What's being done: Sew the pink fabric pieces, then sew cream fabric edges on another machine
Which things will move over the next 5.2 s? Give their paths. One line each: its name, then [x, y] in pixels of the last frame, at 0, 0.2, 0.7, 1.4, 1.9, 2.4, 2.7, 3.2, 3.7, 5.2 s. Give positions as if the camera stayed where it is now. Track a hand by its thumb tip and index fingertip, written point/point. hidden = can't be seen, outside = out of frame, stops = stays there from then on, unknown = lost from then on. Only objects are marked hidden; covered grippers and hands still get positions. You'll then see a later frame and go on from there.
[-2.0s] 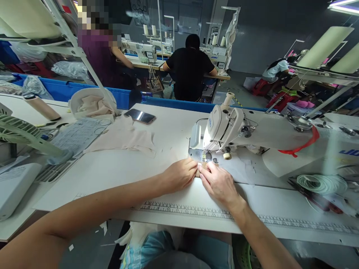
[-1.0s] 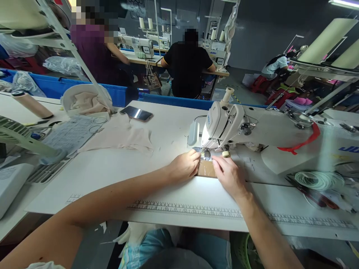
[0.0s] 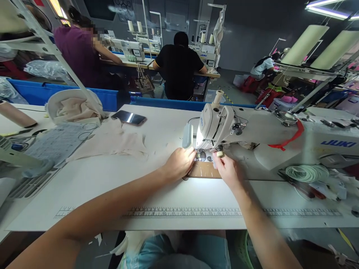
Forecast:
pale pink fabric piece: [195, 158] [184, 163] [161, 192] [125, 201] [130, 197] [126, 175] stops
pale pink fabric piece: [112, 140] [112, 140] [112, 140] [105, 141] [125, 162] [154, 170] [174, 181] [175, 181] [173, 181] [160, 160]
small white fabric piece: [206, 158] [197, 157] [183, 169] [192, 171] [193, 171] [188, 172] [195, 166] [197, 165] [197, 165] [204, 160]
left hand: [192, 158]/[191, 160] [183, 154]/[183, 159] [174, 164]/[170, 169] [145, 151]/[147, 154] [134, 147]/[136, 151] [167, 159]/[166, 165] [192, 162]/[191, 165] [190, 162]/[189, 165] [190, 162]/[189, 165] [197, 168]/[193, 171]
right hand: [214, 155]/[214, 164] [208, 162]/[204, 165] [187, 163]/[186, 161] [202, 171]/[208, 179] [208, 171]/[198, 167] [199, 178]/[190, 173] [199, 178]/[190, 170] [206, 178]/[195, 173] [208, 173]/[197, 165] [215, 167]/[206, 161]

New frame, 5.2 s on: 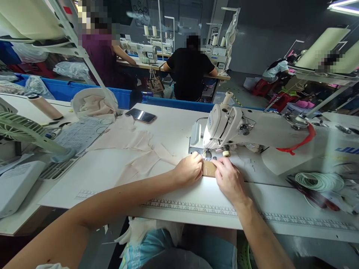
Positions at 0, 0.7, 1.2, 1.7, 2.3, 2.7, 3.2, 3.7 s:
pale pink fabric piece: [137, 167] [137, 167] [137, 167] [156, 183] [129, 261] [151, 228] hidden hidden
pale pink fabric piece: [167, 155] [167, 154] [168, 153] [166, 175] outside [139, 231] hidden hidden
small white fabric piece: [210, 159] [212, 158] [213, 157] [188, 160] outside [175, 229] hidden hidden
left hand: [202, 167]/[197, 169] [201, 166]/[198, 169] [200, 165]/[198, 167] [181, 157]/[177, 157] [105, 253]/[93, 261] [142, 227]/[134, 229] [141, 233]/[147, 221] [235, 166]/[239, 160]
right hand: [220, 167]/[211, 161] [218, 151]/[219, 164] [218, 152]/[220, 167] [166, 209]/[174, 173] [174, 251]/[172, 255] [183, 229]/[185, 234] [242, 182]/[240, 184] [245, 169]/[244, 170]

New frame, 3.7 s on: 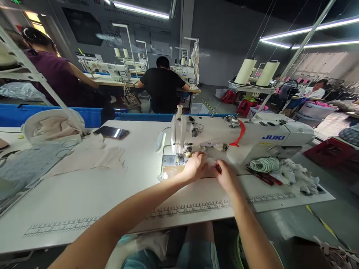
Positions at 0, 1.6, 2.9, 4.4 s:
pale pink fabric piece: [93, 155] [93, 158] [145, 180] [173, 165]
small white fabric piece: [210, 163] [201, 166] [175, 169] [181, 162]
left hand: [205, 165]/[208, 160] [117, 161]/[118, 165] [171, 167]/[170, 170] [175, 171]/[174, 172]
right hand: [214, 167]/[214, 168] [209, 166]/[207, 164] [181, 174]/[179, 173] [186, 168]/[183, 165]

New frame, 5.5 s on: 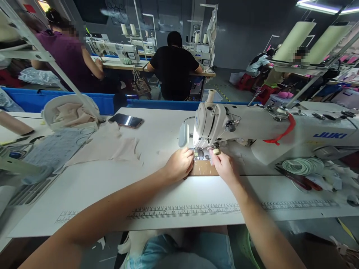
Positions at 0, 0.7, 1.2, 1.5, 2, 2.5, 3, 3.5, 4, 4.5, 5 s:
pale pink fabric piece: [192, 156] [160, 188] [158, 197] [144, 200] [121, 194] [121, 190] [119, 171] stops
small white fabric piece: [206, 155] [179, 167] [179, 170] [190, 188] [188, 171] [187, 172] [187, 170] [194, 164] stops
pale pink fabric piece: [107, 145] [107, 145] [107, 145] [107, 145] [108, 146] [118, 167] [144, 173] [173, 179] [175, 179] [162, 165] [155, 164]
left hand: [193, 160]/[194, 160] [176, 163]/[174, 169] [173, 161]/[175, 159] [151, 171]/[152, 173] [134, 160]/[139, 162] [117, 147]/[123, 149] [165, 156]/[163, 159] [191, 163]/[189, 165] [191, 162]/[190, 165] [190, 161]/[190, 163] [195, 175]/[195, 173]
right hand: [211, 152]/[211, 161] [177, 171]/[184, 172] unknown

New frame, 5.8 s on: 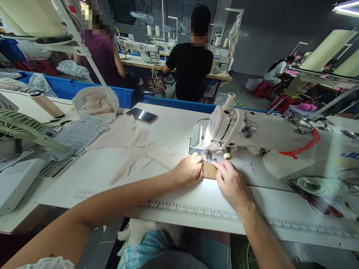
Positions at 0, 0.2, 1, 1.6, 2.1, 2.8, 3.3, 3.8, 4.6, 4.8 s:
pale pink fabric piece: [130, 161] [130, 161] [130, 161] [151, 188] [135, 236] hidden hidden hidden hidden hidden
small white fabric piece: [210, 160] [210, 160] [213, 158] [177, 187] [174, 241] hidden hidden hidden hidden hidden
pale pink fabric piece: [164, 156] [163, 156] [163, 154] [158, 185] [66, 225] hidden hidden hidden hidden hidden
left hand: [202, 169]/[198, 170] [201, 168]/[199, 170] [201, 167]/[200, 168] [170, 175]/[163, 177] [128, 232]/[120, 237] outside/[163, 263] [229, 160]/[230, 156] [232, 163]/[231, 166] [147, 145]/[154, 144] [142, 144]/[147, 146]
right hand: [220, 170]/[212, 163] [218, 159]/[215, 164] [219, 156]/[221, 170] [161, 221]/[165, 197] [185, 224]/[179, 229] [230, 199]/[224, 198] [240, 163]/[238, 164] [244, 165]/[242, 165] unknown

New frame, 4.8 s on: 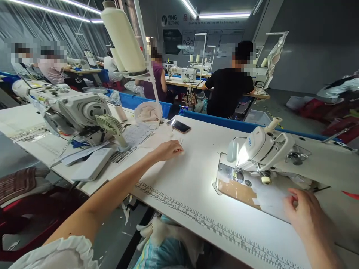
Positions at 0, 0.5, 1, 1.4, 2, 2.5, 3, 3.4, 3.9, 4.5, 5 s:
pale pink fabric piece: [160, 140] [167, 149] [176, 153] [198, 169] [200, 171] [196, 167] [195, 166] [195, 170] [228, 174] [231, 175] [231, 173]
small white fabric piece: [270, 199] [271, 198] [236, 188] [224, 185] [229, 183] [232, 182] [233, 182] [231, 182] [242, 178] stops
left hand: [177, 150]/[181, 152] [191, 162]/[188, 163] [192, 163]/[187, 161] [217, 171]/[213, 173] [228, 178]/[224, 180] [225, 177]/[222, 180] [226, 177]/[223, 179] [224, 190]/[225, 191] [229, 185]/[227, 185] [230, 186]/[228, 186] [229, 183]/[227, 185]
right hand: [291, 196]/[285, 189] [291, 196]/[285, 191] [243, 193]/[234, 183] [230, 192]/[226, 184] [232, 191]/[229, 190] [238, 192]/[234, 190] [234, 191]/[229, 185] [233, 190]/[228, 184] [250, 185]/[243, 181] [252, 173]/[247, 181] [252, 175]/[248, 187]

